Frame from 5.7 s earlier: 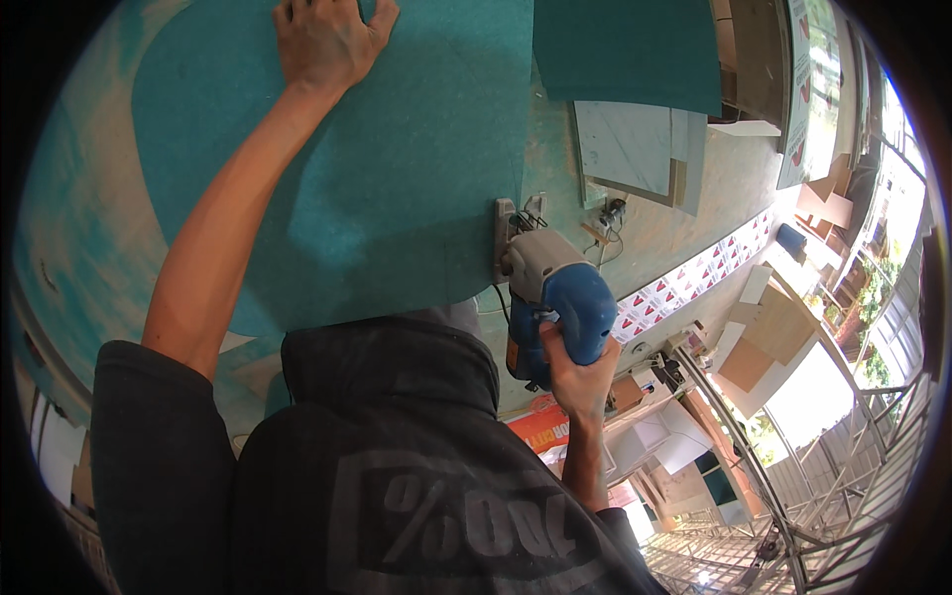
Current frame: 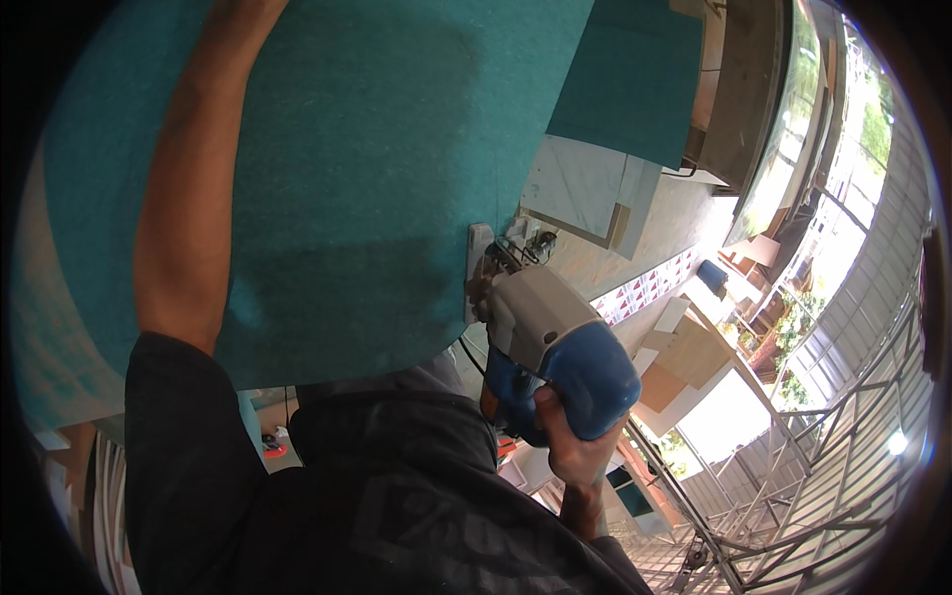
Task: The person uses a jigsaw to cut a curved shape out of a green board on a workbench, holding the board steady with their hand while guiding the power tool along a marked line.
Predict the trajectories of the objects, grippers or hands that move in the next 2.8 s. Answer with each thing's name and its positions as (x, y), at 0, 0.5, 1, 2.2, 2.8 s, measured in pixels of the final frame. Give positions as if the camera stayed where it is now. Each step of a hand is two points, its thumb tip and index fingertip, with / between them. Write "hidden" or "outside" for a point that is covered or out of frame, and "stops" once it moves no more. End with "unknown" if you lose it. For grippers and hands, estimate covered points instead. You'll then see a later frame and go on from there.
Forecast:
blue and grey jigsaw: (546, 339) (548, 336) (549, 332) (552, 320) (553, 318)
right hand: (542, 394)/(553, 378) (546, 389)/(551, 371) (545, 385)/(557, 374) (548, 377)/(558, 363) (553, 375)/(556, 359)

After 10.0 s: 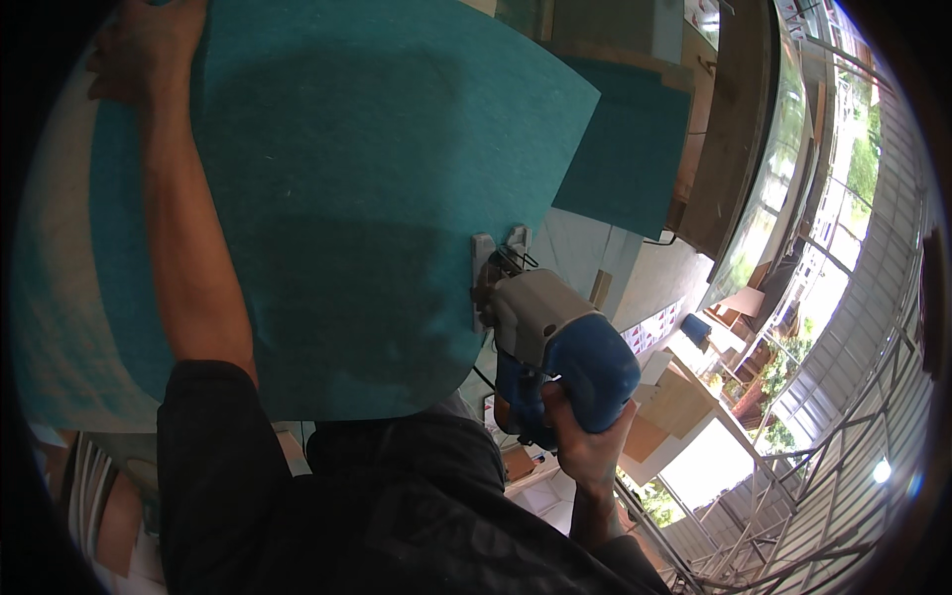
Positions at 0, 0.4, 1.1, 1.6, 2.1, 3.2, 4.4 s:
right hand: (550, 387)/(557, 384) (553, 384)/(563, 379) (555, 381)/(570, 371) (554, 381)/(576, 366) (558, 378)/(569, 370) (558, 376)/(567, 371) (554, 380)/(564, 376)

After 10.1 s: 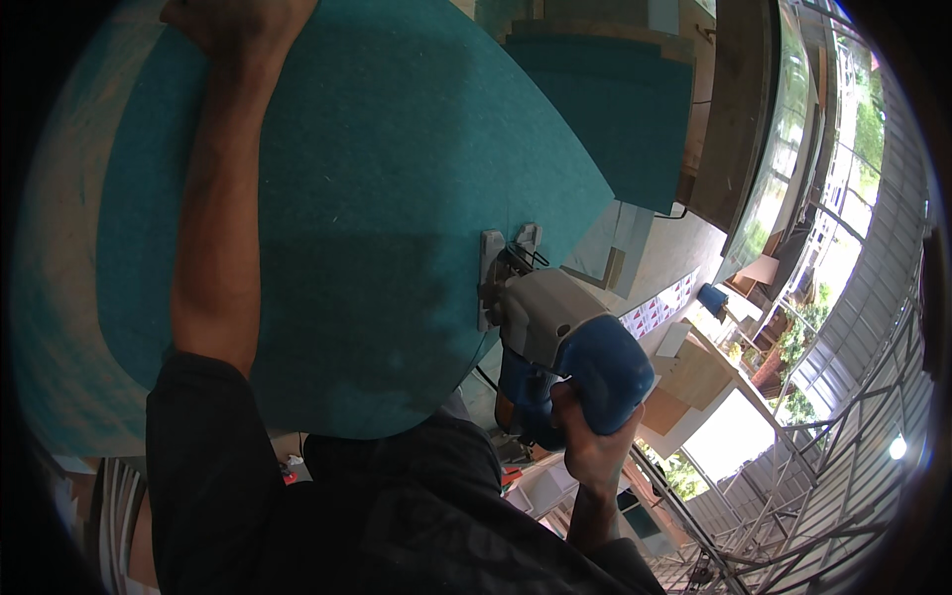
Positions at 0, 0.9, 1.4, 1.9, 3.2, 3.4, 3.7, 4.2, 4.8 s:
large green board: (330, 214) (334, 213) (334, 212) (334, 211) (344, 198) (333, 198) (333, 199) (336, 196) (339, 191)

